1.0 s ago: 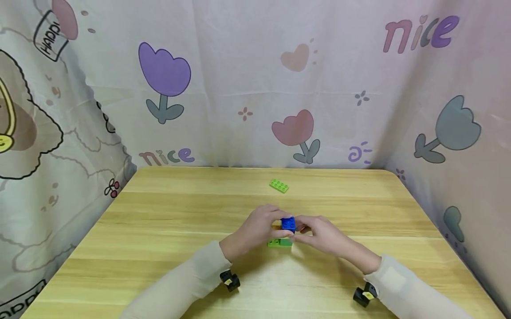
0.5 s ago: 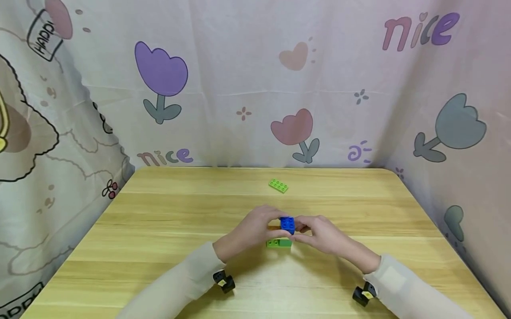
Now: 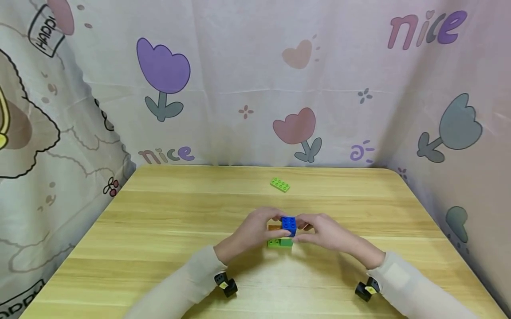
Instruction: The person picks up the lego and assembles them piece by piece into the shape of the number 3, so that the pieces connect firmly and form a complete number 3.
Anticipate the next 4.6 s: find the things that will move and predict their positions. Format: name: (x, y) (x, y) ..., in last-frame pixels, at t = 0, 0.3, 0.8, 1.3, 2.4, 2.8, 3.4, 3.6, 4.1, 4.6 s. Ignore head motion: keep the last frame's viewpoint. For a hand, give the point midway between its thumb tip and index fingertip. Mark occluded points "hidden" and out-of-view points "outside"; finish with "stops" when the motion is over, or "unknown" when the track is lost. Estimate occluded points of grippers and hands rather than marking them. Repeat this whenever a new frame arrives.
right hand: (286, 234) (291, 225) (292, 209) (287, 200) (278, 186) (277, 186) (280, 189) (282, 190) (285, 190) (288, 189)

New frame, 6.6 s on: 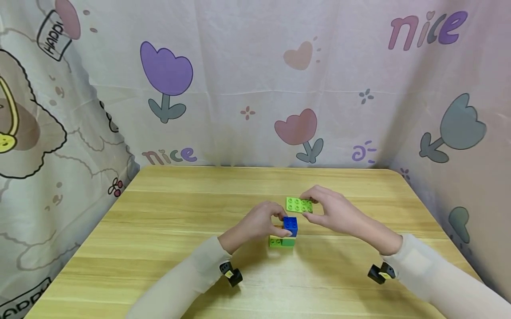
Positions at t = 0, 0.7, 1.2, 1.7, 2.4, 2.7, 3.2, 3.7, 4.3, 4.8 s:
lime green flat lego plate: (299, 206) (294, 215) (291, 218) (287, 219) stops
left hand: (284, 231) (285, 230) (286, 229) (286, 229) (285, 228) (286, 228) (282, 225) (281, 224) (282, 224) (278, 222)
right hand: (297, 210) (292, 219) (290, 222) (285, 223) stops

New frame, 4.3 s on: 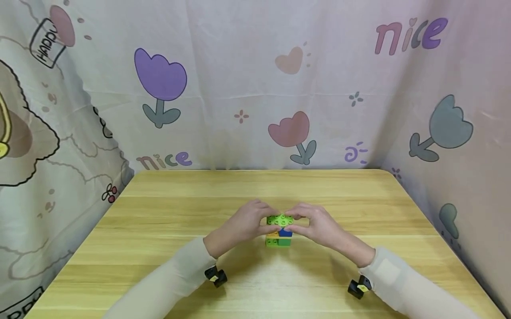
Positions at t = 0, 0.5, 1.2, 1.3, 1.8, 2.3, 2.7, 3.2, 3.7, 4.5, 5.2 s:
lime green flat lego plate: (279, 221) (280, 220) (279, 221) (279, 221) (279, 221) (279, 220) (280, 215) (281, 207) (281, 203) (278, 204) (277, 208)
blue, yellow and green lego stack: (279, 237) (279, 236) (279, 237) (279, 237) (280, 237) (280, 238) (282, 236) (283, 229) (284, 224) stops
left hand: (277, 225) (273, 222) (267, 236) (267, 236) (266, 237) (266, 237) (267, 235) (269, 226) (271, 221) (269, 221) (268, 227)
right hand: (280, 225) (281, 223) (283, 230) (283, 231) (283, 233) (283, 234) (284, 232) (285, 225) (286, 216) (284, 213) (282, 217)

